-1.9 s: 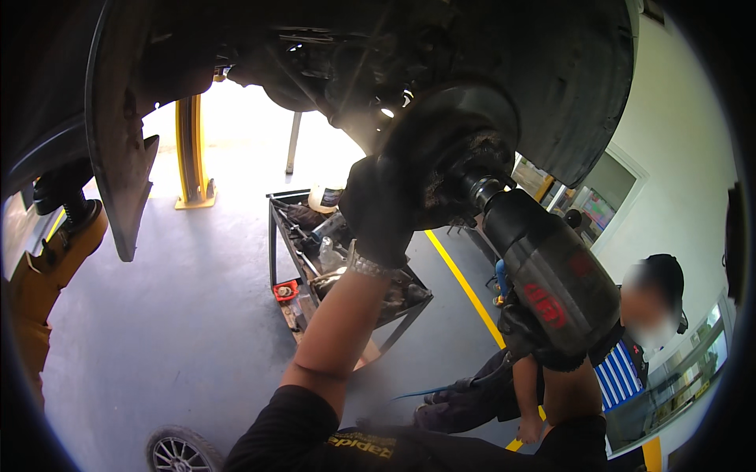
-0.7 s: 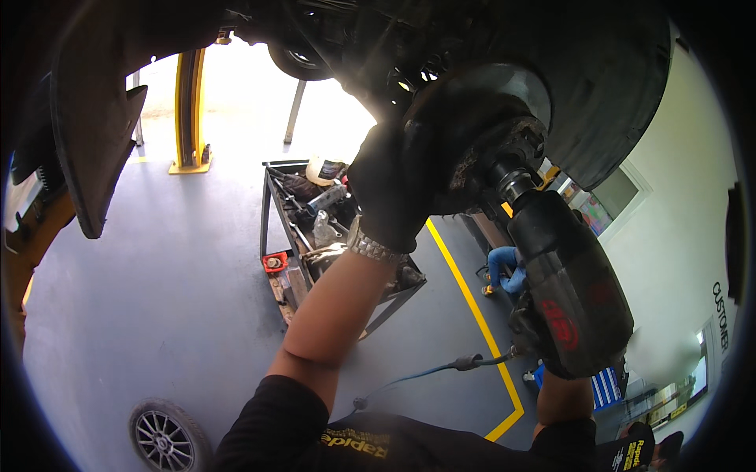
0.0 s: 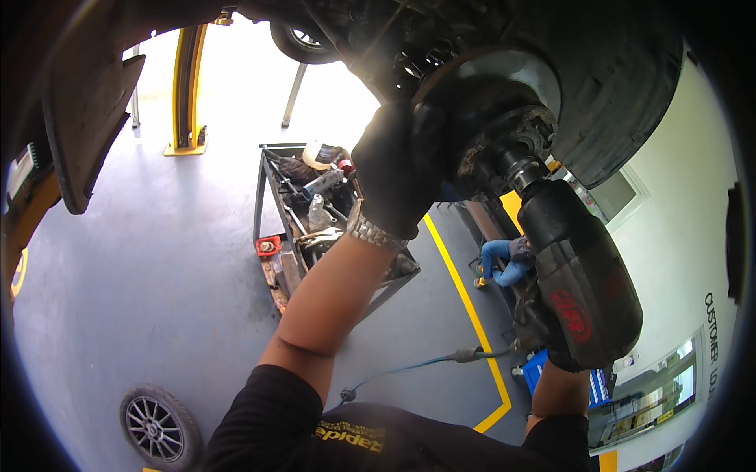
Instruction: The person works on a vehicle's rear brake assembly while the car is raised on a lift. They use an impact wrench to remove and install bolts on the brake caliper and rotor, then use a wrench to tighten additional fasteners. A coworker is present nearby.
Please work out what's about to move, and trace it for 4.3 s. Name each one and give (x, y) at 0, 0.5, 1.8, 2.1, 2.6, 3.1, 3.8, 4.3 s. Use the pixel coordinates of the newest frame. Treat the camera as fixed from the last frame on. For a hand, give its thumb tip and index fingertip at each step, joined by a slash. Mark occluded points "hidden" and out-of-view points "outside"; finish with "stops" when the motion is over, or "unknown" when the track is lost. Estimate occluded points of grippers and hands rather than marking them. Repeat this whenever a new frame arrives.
pneumatic impact wrench: (581, 271) (581, 272) (571, 265) (575, 264) (551, 246) (465, 342) (401, 317) (491, 351)
left hand: (445, 127)/(423, 102) (459, 120)/(434, 92) (442, 127)/(425, 117) (444, 124)/(429, 113) (421, 113)/(408, 104) (422, 294)/(451, 293) (367, 285)/(401, 285) (483, 290)/(498, 293)
right hand: (574, 280)/(548, 242) (584, 280)/(560, 243) (578, 274)/(558, 243) (582, 272)/(564, 243) (551, 269)/(528, 259) (441, 377)/(464, 330) (428, 346)/(410, 315) (489, 357)/(496, 304)

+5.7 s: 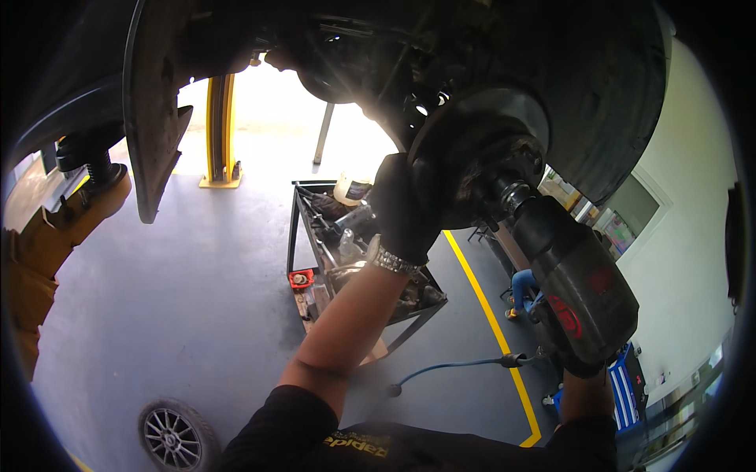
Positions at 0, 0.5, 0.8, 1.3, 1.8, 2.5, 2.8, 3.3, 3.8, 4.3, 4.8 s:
pneumatic impact wrench: (579, 277) (575, 265) (557, 262) (441, 416) (385, 414) (391, 276) (381, 286) (374, 294) stops
left hand: (431, 160)/(416, 170) (430, 155)/(414, 160) (407, 150)/(403, 159) (403, 373)/(404, 362) (345, 383)/(358, 387) (382, 339)/(378, 333) (394, 329)/(384, 325) (387, 347)/(369, 350) (352, 349)/(339, 357) (356, 349)/(336, 352) (369, 344)/(349, 344)
right hand: (585, 297)/(560, 269) (576, 289)/(556, 261) (572, 265)/(538, 254) (446, 424)/(436, 395) (396, 421)/(385, 400) (376, 280)/(368, 281) (385, 297)/(386, 298) (372, 248)/(377, 246) (343, 314)/(334, 307) (343, 345)/(331, 342) (398, 253)/(391, 248)

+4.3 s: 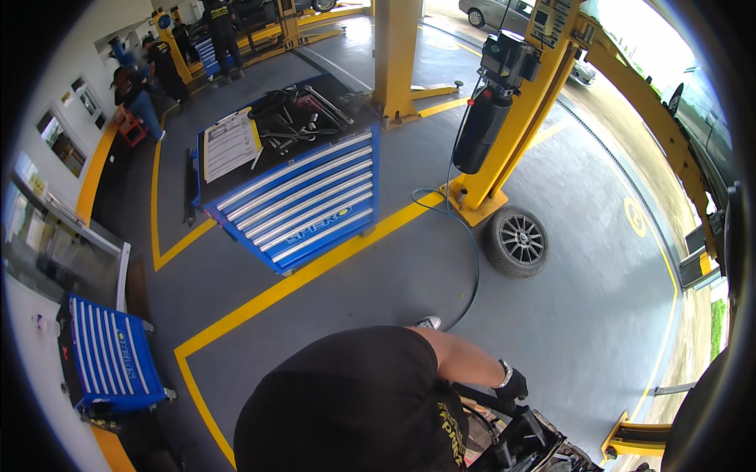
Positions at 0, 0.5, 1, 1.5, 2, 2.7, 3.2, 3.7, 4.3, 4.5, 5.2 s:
left hand: (508, 410)/(515, 397) (507, 420)/(515, 410) (451, 435)/(461, 433) outside outside outside outside outside outside outside unknown
right hand: (533, 399)/(539, 396) outside outside outside outside outside outside (395, 463)/outside outside outside (424, 464)/(429, 465)

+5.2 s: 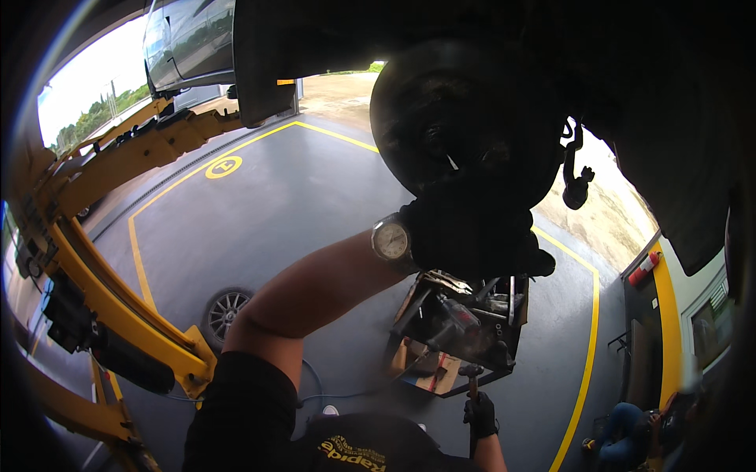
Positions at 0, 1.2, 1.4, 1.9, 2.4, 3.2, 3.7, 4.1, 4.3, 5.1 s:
ball-peen hammer: (472, 383) (549, 342) (556, 364) (555, 344) (555, 347) (583, 414) (582, 400) (578, 394) (576, 391) (600, 386)
small metal punch: (454, 165) (460, 160) (462, 158) (463, 157) (463, 155) (467, 155) (469, 157) (470, 159) (476, 159) (469, 157)
left hand: (532, 251)/(512, 227) (554, 250)/(526, 237) (555, 248)/(528, 230) (554, 244)/(529, 229) (555, 240)/(536, 213) (552, 238)/(542, 209) (546, 269)/(553, 251) (550, 228)/(573, 221) (554, 227)/(590, 215) (552, 225)/(583, 202)
right hand: (467, 399)/(467, 391) (493, 351)/(479, 338) (495, 352)/(479, 339) (474, 368)/(479, 351) (499, 368)/(489, 352) (528, 362)/(501, 350) (529, 393)/(501, 368) (522, 383)/(498, 361) (519, 378)/(499, 355) (531, 365)/(512, 334)

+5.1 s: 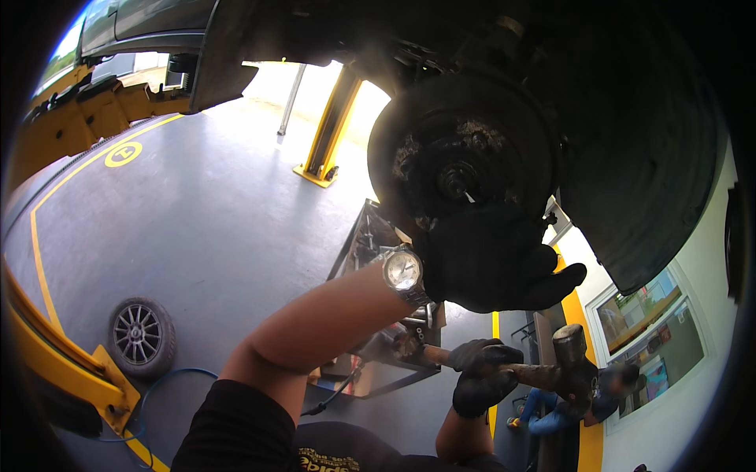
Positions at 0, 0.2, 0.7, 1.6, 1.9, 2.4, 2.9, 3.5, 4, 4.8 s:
ball-peen hammer: (553, 376) (580, 381) (549, 362) (442, 405) (422, 403) (420, 344) (425, 336) (432, 326) stops
tie rod end: (536, 228) (536, 228) (536, 228) (536, 228) (536, 228) (536, 228) (536, 228) (536, 220) (550, 204) (542, 215)
left hand: (537, 266)/(575, 257) (542, 263)/(577, 257) (546, 267)/(552, 258) (301, 419)/(296, 415) (368, 395)/(367, 394) (370, 393)/(367, 388) (349, 400)/(341, 380) (532, 213)/(540, 198) (524, 202)/(519, 185) (527, 213)/(520, 194)
right hand: (509, 371)/(481, 348) (523, 382)/(501, 349) (519, 385)/(497, 353) (437, 419)/(438, 426) (425, 425)/(426, 425) (420, 366)/(426, 349) (473, 255)/(490, 239) (523, 202)/(529, 175) (499, 210)/(524, 185) (487, 211)/(499, 190)

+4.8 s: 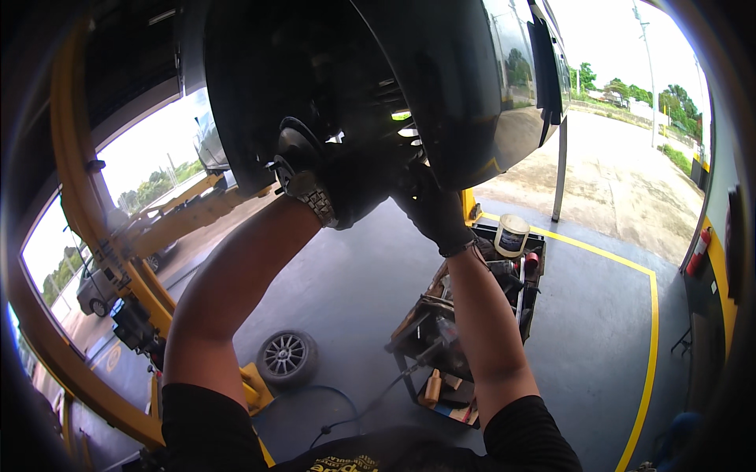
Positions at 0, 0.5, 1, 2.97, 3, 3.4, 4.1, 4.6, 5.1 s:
tie rod end: (410, 168) (407, 172) hidden hidden hidden hidden (449, 177) stops
left hand: (410, 174)/(413, 161) (414, 164)/(416, 154) (421, 159)/(423, 149) (482, 181)/(454, 153) (483, 180)/(457, 150) (469, 178)/(467, 156) (465, 189)/(463, 188) (462, 189)/(461, 189) (461, 183)/(462, 185)
right hand: (393, 191)/(403, 169) (394, 193)/(403, 173) (399, 191)/(400, 177) (415, 163)/(426, 143) (415, 163)/(423, 146) (448, 157)/(463, 157) (476, 178)/(476, 177) (487, 182)/(485, 171) (484, 180)/(462, 160)

